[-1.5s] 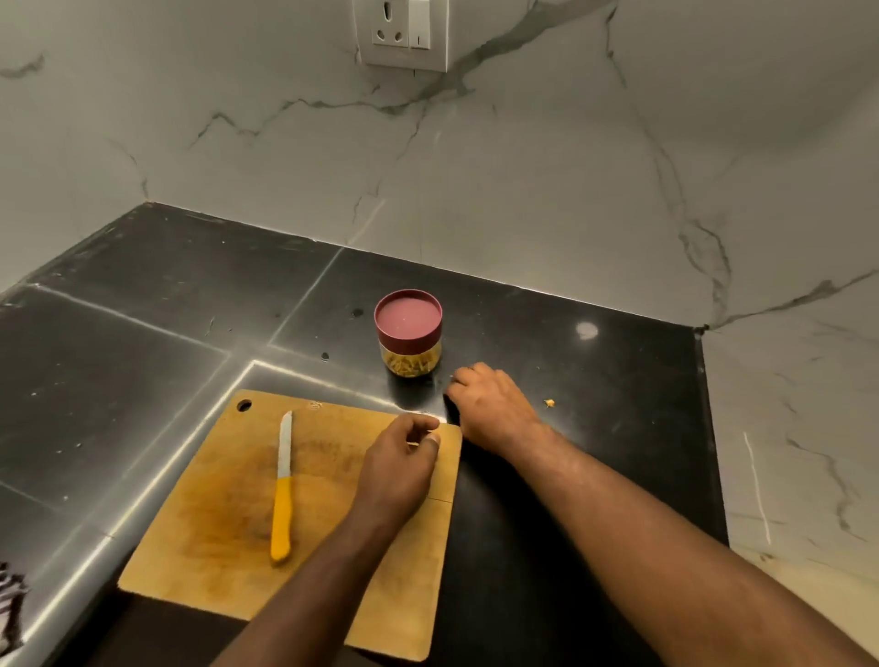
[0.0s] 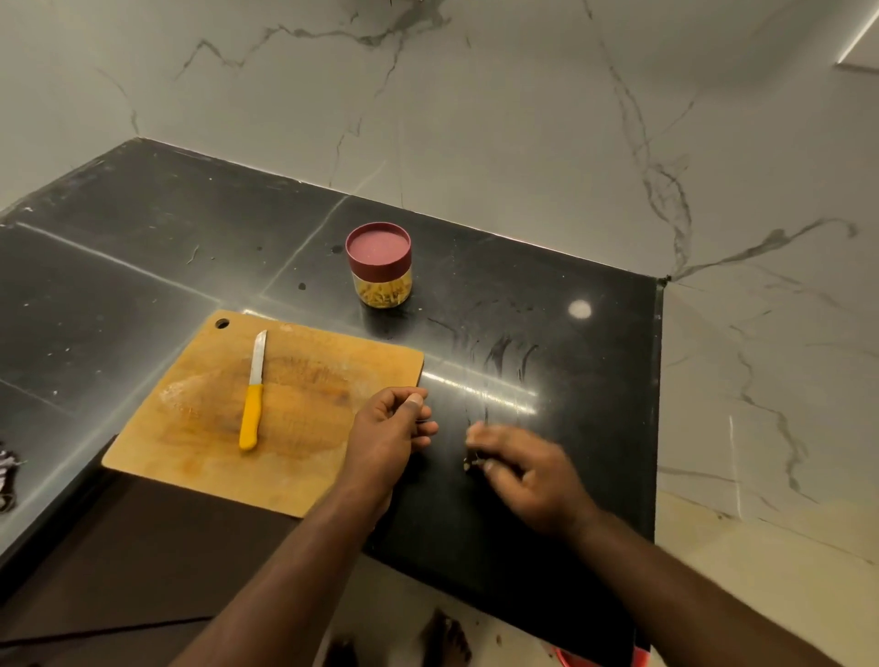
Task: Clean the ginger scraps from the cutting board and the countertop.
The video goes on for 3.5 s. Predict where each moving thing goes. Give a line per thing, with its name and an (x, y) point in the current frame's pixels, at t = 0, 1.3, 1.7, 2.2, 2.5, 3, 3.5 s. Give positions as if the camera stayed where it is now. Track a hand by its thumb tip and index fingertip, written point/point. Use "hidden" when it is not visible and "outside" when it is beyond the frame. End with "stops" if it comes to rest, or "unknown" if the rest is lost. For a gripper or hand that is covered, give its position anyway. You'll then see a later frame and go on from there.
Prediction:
small ginger scraps: (468, 463) (425, 562) (423, 590) (420, 622) (409, 618) (418, 608) hidden
left hand: (416, 396)/(427, 395) (434, 566)/(470, 584) (428, 562)/(464, 580) (433, 573)/(465, 592) (420, 559)/(453, 578) (421, 557)/(455, 573) (492, 643)/(513, 649)
right hand: (492, 461)/(470, 438) (438, 533)/(413, 504) (465, 540)/(446, 507) (420, 581)/(407, 547) (547, 445)/(541, 427) (440, 456)/(422, 441) outside

